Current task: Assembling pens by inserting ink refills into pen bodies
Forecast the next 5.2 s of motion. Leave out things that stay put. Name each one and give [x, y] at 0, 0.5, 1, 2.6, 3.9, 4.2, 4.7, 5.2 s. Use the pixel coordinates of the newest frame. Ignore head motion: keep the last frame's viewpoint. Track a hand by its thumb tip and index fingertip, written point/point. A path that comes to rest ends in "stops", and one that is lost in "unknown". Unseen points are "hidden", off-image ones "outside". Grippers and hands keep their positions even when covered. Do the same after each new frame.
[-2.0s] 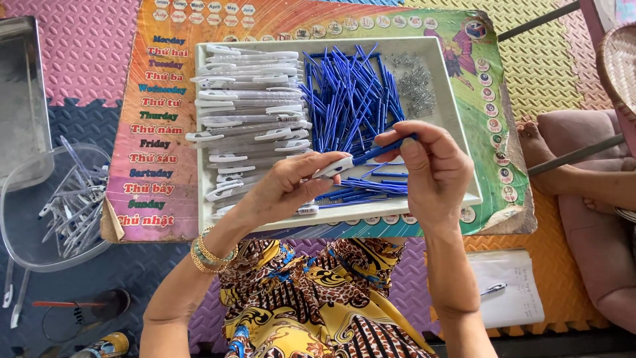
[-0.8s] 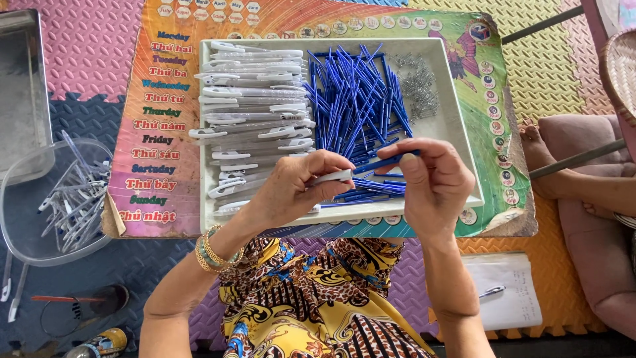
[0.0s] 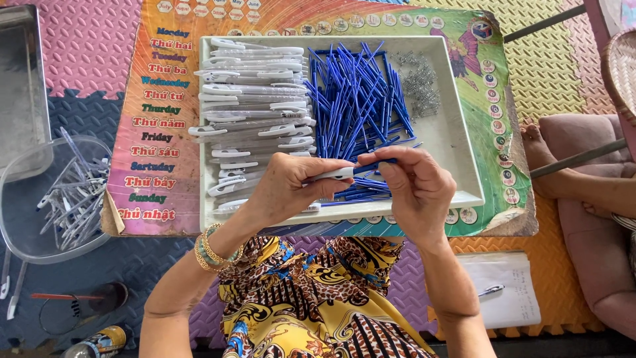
white pen body: [326, 176] [326, 174] [328, 170] [12, 169] hidden hidden hidden hidden
blue ink refill: hidden hidden hidden hidden [438, 138] [424, 168] [485, 157] [457, 159]
left hand: [342, 187]/[349, 164] [347, 185]/[353, 161] [344, 179]/[347, 157] [19, 177]/[20, 176] [369, 138]/[378, 126] [419, 169]/[432, 159] [398, 154]/[408, 143] [394, 159]/[402, 145]
right hand: [382, 162]/[378, 154] [372, 164]/[377, 153] [373, 176]/[362, 153] [415, 168]/[399, 152] [443, 146]/[443, 144] [429, 172]/[429, 164] [468, 152]/[484, 154] [438, 153]/[452, 156]

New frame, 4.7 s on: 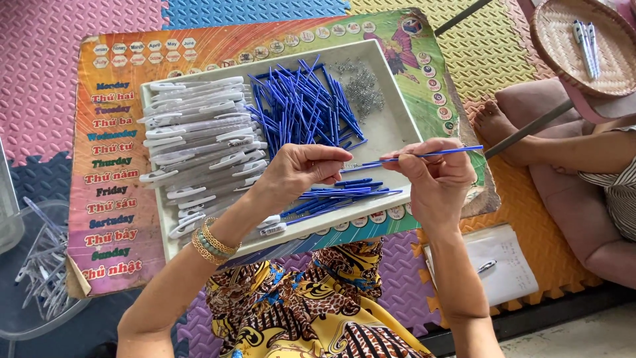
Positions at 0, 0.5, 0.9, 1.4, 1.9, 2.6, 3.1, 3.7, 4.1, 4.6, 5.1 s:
blue ink refill: [417, 156] [393, 163] [386, 164] [336, 175] [343, 186] [348, 175] [366, 154] hidden hidden hidden hidden
small metal spring: [348, 170] [347, 170] [334, 173] [294, 187] [293, 189] hidden hidden hidden hidden hidden hidden
white pen body: hidden hidden hidden [233, 206] [223, 176] [278, 212] [286, 204] [272, 187] [268, 180] [278, 184] [283, 190]
blue pen plunger: hidden hidden hidden hidden hidden hidden hidden hidden [311, 170] [338, 161] [330, 163]
left hand: [341, 168]/[349, 155] [338, 173]/[343, 158] [280, 187]/[280, 175] [242, 201]/[244, 195] [195, 167]/[177, 153] [281, 213]/[291, 200] [286, 211]/[300, 191] [274, 200]/[286, 173] [279, 193]/[285, 174] [282, 190]/[292, 166] [286, 198]/[298, 176]
right hand: [401, 155]/[417, 154] [375, 161]/[389, 161] [373, 163]/[384, 162] [315, 179]/[324, 175] [323, 184]/[338, 186] [311, 195]/[321, 188] [330, 173]/[336, 165] [306, 186]/[296, 181] [309, 177]/[306, 168] [339, 159]/[344, 134] [338, 160]/[342, 143]

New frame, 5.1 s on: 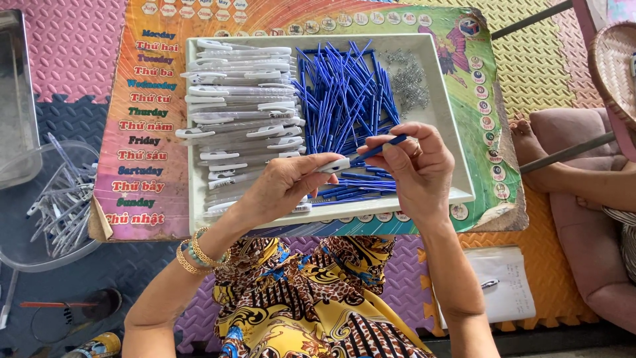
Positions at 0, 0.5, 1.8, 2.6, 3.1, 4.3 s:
white pen body: [323, 169] [319, 168] [316, 163] [299, 161] hidden hidden
blue pen plunger: [379, 149] [370, 148] [366, 148] [325, 151] hidden hidden
left hand: [325, 177]/[340, 157] [320, 175]/[335, 155] [323, 174]/[329, 157] [292, 174]/[301, 153] unknown
right hand: [388, 148]/[395, 131] [378, 147]/[383, 135] [360, 145]/[369, 142] [374, 159]/[363, 132] [398, 147]/[391, 137] [407, 116]/[412, 113]

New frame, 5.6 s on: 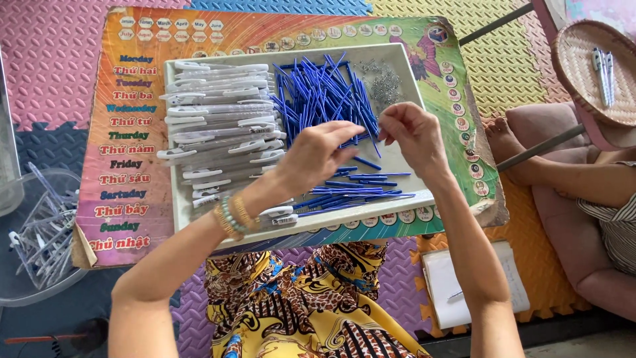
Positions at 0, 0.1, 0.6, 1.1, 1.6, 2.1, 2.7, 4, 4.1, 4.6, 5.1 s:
small metal spring: [380, 129] [370, 127] [367, 135] [314, 111] [311, 115] [314, 128] [300, 143] hidden hidden hidden hidden
blue ink refill: hidden hidden hidden [384, 147] [354, 150] [353, 134] [339, 142] [325, 150] [325, 149] hidden hidden
white pen body: [238, 162] [238, 162] [238, 162] [238, 162] [238, 162] [238, 162] [238, 162] [250, 159] [252, 158] [285, 165] [282, 155]
left hand: [358, 151]/[364, 133] [376, 148]/[380, 128] [364, 144]/[368, 126] [319, 114]/[319, 101] [319, 117]/[319, 104] [322, 132]/[318, 118] [234, 141]/[236, 140] [250, 156]/[252, 152] [249, 156]/[250, 150] [288, 167]/[296, 156] [286, 166]/[289, 135]
right hand: [383, 119]/[383, 116] [376, 124]/[377, 120] [377, 128]/[376, 127] [395, 163]/[392, 153] [382, 178]/[375, 165] [398, 141]/[391, 131] [387, 136]/[368, 131] [378, 139]/[357, 139] [381, 138]/[361, 137] [316, 156]/[304, 148] [308, 172]/[311, 150]

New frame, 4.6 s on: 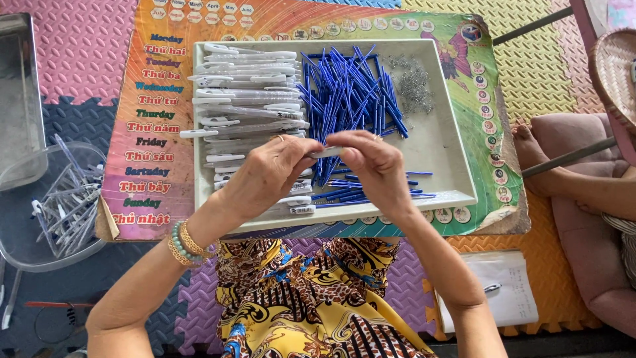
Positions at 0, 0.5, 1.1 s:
white pen body: [310, 156] [309, 145] [303, 136]
left hand: [313, 158]/[323, 147] [312, 157]/[318, 125] [306, 147]/[312, 123]
right hand: [343, 149]/[331, 140] [330, 165]/[335, 143] [371, 149]/[366, 140]

